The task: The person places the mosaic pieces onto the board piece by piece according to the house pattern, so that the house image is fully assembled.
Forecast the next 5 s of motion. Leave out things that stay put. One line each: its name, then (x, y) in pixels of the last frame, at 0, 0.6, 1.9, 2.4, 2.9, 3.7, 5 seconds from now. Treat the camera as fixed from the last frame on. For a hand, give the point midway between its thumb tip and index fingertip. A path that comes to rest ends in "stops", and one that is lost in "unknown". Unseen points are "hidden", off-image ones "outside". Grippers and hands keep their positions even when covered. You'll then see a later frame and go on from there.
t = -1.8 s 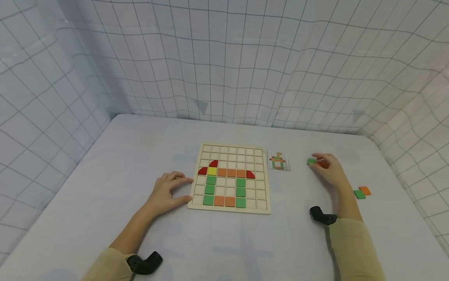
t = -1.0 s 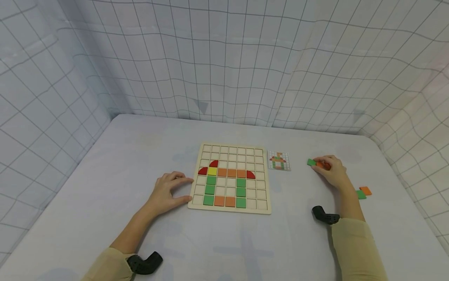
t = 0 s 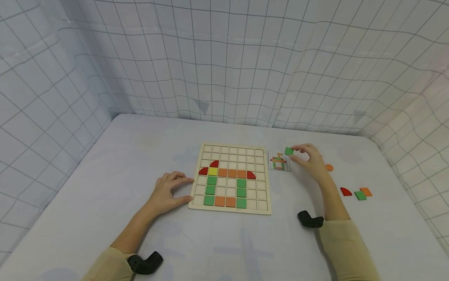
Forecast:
green square tile: (289, 151) (259, 153) (224, 162) stops
right hand: (283, 153) (253, 154) (218, 163) (217, 164) (217, 164) (250, 154) (346, 181)

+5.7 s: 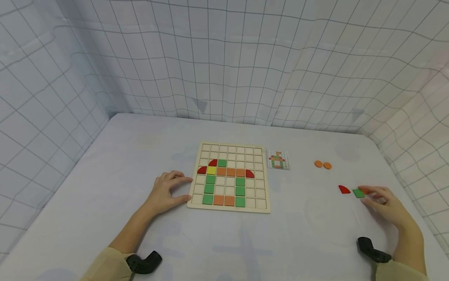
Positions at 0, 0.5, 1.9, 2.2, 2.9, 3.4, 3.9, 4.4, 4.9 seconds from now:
green square tile: (358, 193) (357, 193) (308, 164) (289, 159) (256, 158) (244, 159) (235, 162) (231, 164) (231, 164)
right hand: (352, 193) (350, 193) (302, 166) (283, 161) (250, 159) (237, 161) (227, 162) stops

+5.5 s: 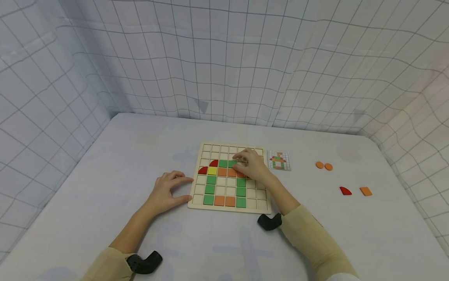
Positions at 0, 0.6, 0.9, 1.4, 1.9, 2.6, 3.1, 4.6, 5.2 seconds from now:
red quarter-circle tile: (345, 191) (345, 191) (345, 191) (345, 191) (345, 191) (345, 191) (346, 191) (274, 159) (248, 162)
right hand: (226, 162) (260, 157) (282, 163) (315, 173) (334, 185) (337, 191) (336, 191) (264, 160) (237, 163)

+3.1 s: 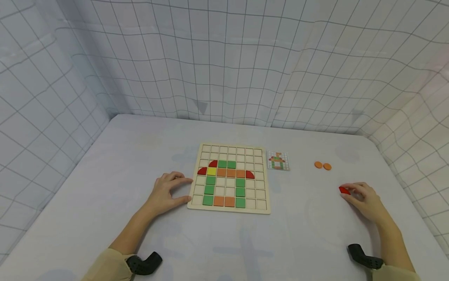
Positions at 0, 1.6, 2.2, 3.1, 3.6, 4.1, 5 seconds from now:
red quarter-circle tile: (344, 190) (273, 160) (247, 162) (240, 164) stops
right hand: (335, 191) (263, 160) (236, 163) (230, 166) (231, 165) (259, 152) (334, 168)

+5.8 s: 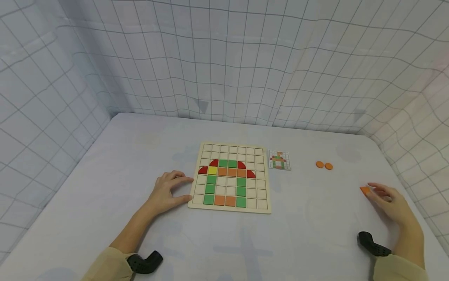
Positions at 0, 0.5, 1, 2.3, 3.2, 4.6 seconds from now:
orange square tile: (366, 190) (365, 190) (365, 190) (294, 153) (248, 151) (233, 156)
right hand: (359, 188) (358, 191) (360, 191) (288, 154) (241, 153) (226, 156)

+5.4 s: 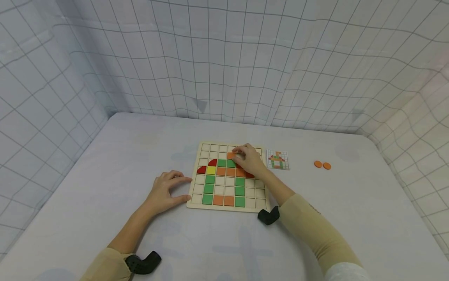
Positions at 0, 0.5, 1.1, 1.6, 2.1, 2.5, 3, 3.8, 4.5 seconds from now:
orange round tile: (327, 165) (327, 165) (327, 165) (327, 165) (327, 165) (327, 166) (327, 158) (273, 137) (240, 141)
right hand: (225, 155) (253, 145) (312, 151) (326, 164) (321, 166) (321, 166) (320, 158) (266, 139) (233, 142)

